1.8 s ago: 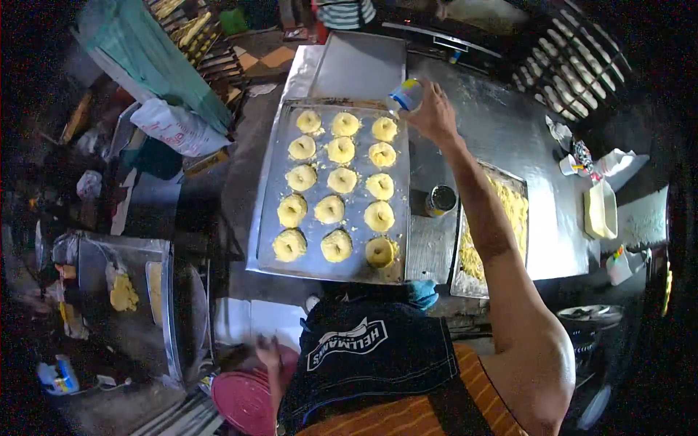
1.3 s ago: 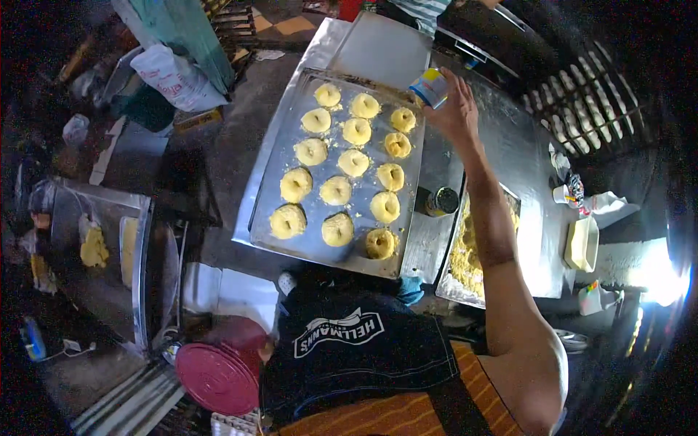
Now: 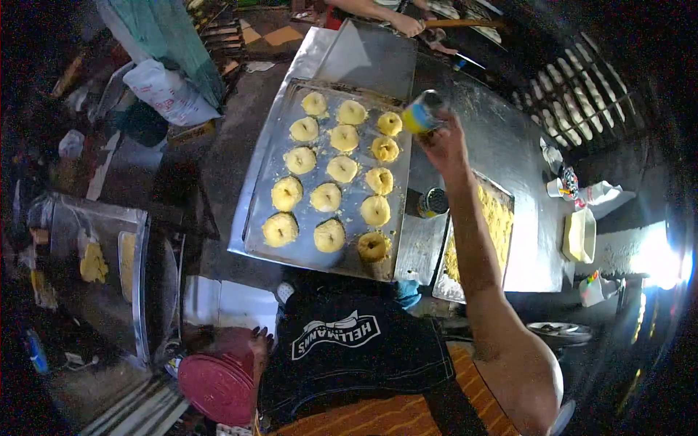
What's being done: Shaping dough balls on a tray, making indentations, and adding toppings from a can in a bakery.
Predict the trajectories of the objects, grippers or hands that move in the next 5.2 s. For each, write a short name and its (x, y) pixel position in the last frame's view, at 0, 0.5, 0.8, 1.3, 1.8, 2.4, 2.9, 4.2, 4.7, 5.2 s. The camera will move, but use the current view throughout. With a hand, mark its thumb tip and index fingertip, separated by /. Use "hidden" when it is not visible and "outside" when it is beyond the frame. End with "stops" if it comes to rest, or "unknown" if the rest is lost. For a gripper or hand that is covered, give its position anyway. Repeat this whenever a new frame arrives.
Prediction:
tin can with blue and yellow label: (423, 113) (432, 154) (393, 197) (427, 134) (415, 90) (419, 89) (424, 88) (416, 100) (416, 90) (417, 88)
left hand: (265, 327)/(258, 324) (244, 274)/(221, 256) (395, 233)/(382, 162) (396, 221)/(379, 174) (239, 325)/(232, 320) (247, 315)/(250, 310) (255, 329)/(266, 327) (251, 320)/(262, 320) (257, 321)/(252, 314) (256, 319)/(255, 313)
right hand: (450, 113)/(429, 113) (466, 154)/(445, 147) (436, 188)/(410, 159) (439, 146)/(437, 138) (416, 111)/(429, 72) (421, 107)/(431, 66) (427, 107)/(439, 68) (413, 121)/(429, 82) (416, 109)/(425, 66) (420, 105)/(425, 63)

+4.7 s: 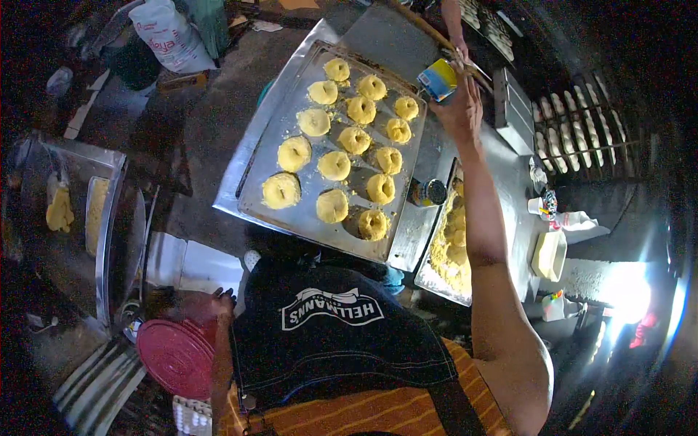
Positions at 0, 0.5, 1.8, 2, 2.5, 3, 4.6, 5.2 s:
tin can with blue and yellow label: (438, 81) (440, 79) (517, 285) (509, 251) (554, 232) (585, 208) hidden hidden
left hand: (224, 291)/(218, 283) (223, 288)/(222, 283) (367, 234)/(367, 201) (493, 267)/(520, 226) (551, 236)/(560, 225) (589, 212)/(589, 198) (479, 292)/(501, 289) (423, 204)/(426, 170)
right hand: (432, 99)/(454, 61) (438, 96)/(456, 59) (524, 293)/(516, 285) (517, 264)/(512, 251) (515, 271)/(510, 274) (507, 273)/(510, 277) (438, 371)/(438, 371) (510, 248)/(509, 240)

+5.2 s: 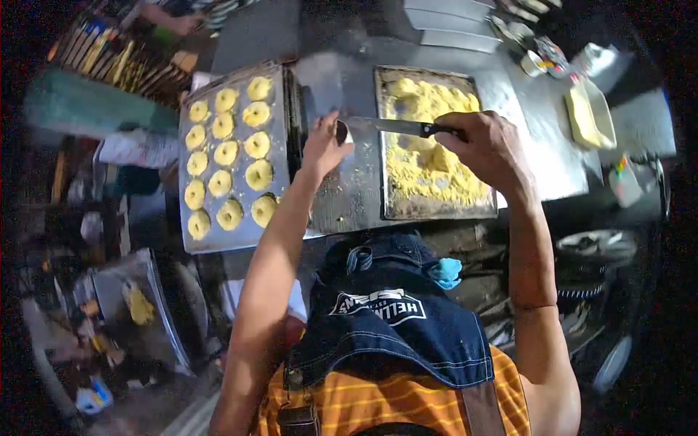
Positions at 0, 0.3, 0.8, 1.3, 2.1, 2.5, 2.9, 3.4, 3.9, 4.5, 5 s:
tin can with blue and yellow label: (342, 134) (346, 144) (353, 142) (356, 141) (347, 148) (349, 150) (359, 152) (350, 148) (345, 142) (355, 143) (356, 147)
black-handled knife: (406, 128) (393, 118) (366, 122) (362, 117) (358, 97) (367, 105) (407, 108) (419, 123) (404, 129) (393, 114) (368, 112)
left hand: (353, 148)/(335, 115) (360, 154)/(333, 125) (367, 156)/(343, 126) (367, 151)/(347, 120) (352, 131)/(358, 120) (353, 132)/(358, 125) (351, 127)/(353, 117) (360, 163)/(336, 134) (363, 161)/(345, 131) (371, 159)/(342, 130) (362, 129)/(368, 118)
right hand: (444, 141)/(446, 129) (424, 112)/(425, 103) (396, 110)/(400, 100) (383, 100)/(386, 87) (364, 72)/(364, 62) (375, 66)/(366, 52) (426, 95)/(428, 93) (461, 125)/(470, 126) (437, 127)/(448, 123) (416, 104)/(428, 99) (389, 97)/(388, 91)

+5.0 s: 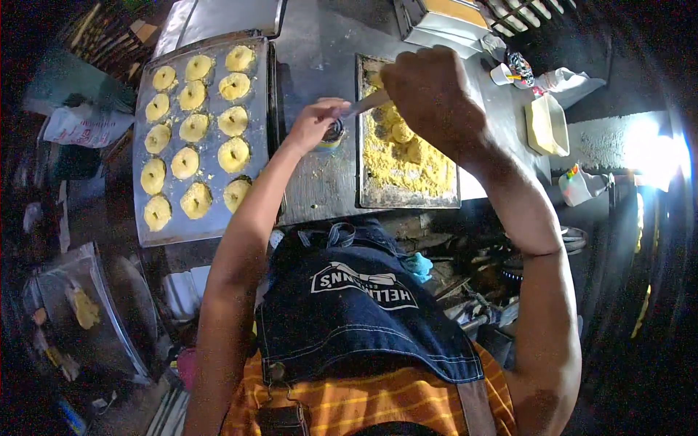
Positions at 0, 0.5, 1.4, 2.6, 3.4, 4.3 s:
tin can with blue and yellow label: (329, 133) (331, 134) (326, 136) (333, 129) (317, 171) (272, 43)
left hand: (339, 115)/(346, 104) (340, 114)/(344, 108) (334, 108)/(337, 100) (319, 131)/(353, 114) (312, 196)/(306, 140) (160, 271)/(152, 267)
right hand: (398, 90)/(399, 83) (387, 70)/(395, 56) (416, 95)/(418, 99) (468, 291)/(466, 293) (328, 164)/(314, 152) (276, 27)/(276, 29)

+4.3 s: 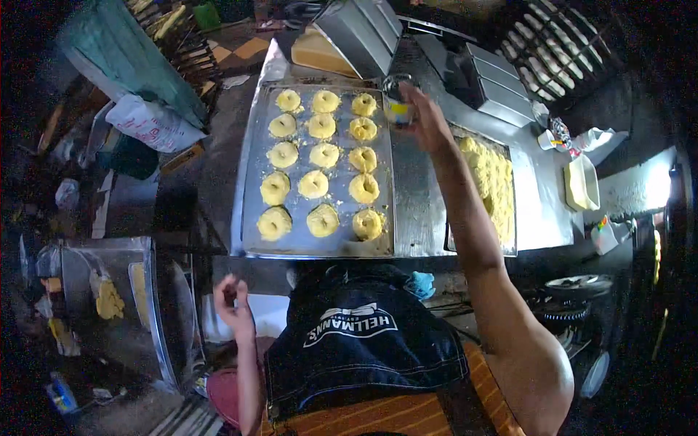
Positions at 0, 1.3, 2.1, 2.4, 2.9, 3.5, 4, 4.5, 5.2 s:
tin can with blue and yellow label: (400, 100) (384, 87) (344, 75) (342, 73) (298, 73) (310, 79) (297, 90) (294, 95) (334, 92)
left hand: (244, 286)/(235, 280) (261, 325)/(261, 319) (266, 314)/(266, 310) (270, 317)/(270, 313) (280, 325)/(279, 321) (266, 312)/(265, 310) (254, 311)/(253, 307) (285, 352)/(284, 349) (271, 310)/(270, 308)
right hand: (411, 89)/(401, 88) (386, 70)/(380, 78) (338, 67)/(357, 64) (342, 57)/(338, 66) (296, 73)/(319, 62) (305, 60)/(308, 68) (285, 95)/(308, 72) (292, 76)/(296, 81) (327, 94)/(347, 69)

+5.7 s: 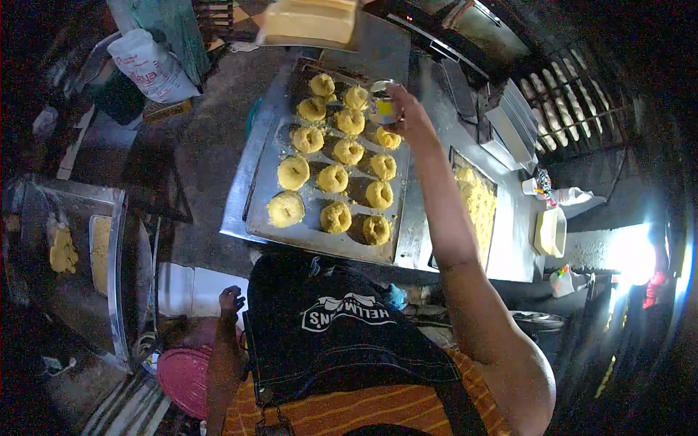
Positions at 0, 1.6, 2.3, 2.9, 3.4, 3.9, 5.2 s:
tin can with blue and yellow label: (385, 102) (416, 138) (420, 162) (406, 183) (393, 212) (375, 212) (415, 185)
left hand: (238, 290)/(237, 286) (244, 289)/(245, 287) (235, 269)/(223, 258) (432, 220)/(401, 158) (380, 248)/(376, 179) (391, 237)/(364, 179) (228, 303)/(226, 297)
right hand: (391, 86)/(389, 90) (411, 139)/(431, 128) (444, 145)/(421, 149) (420, 177)/(401, 174) (411, 194)/(386, 185) (393, 213)/(371, 201) (409, 186)/(424, 176)

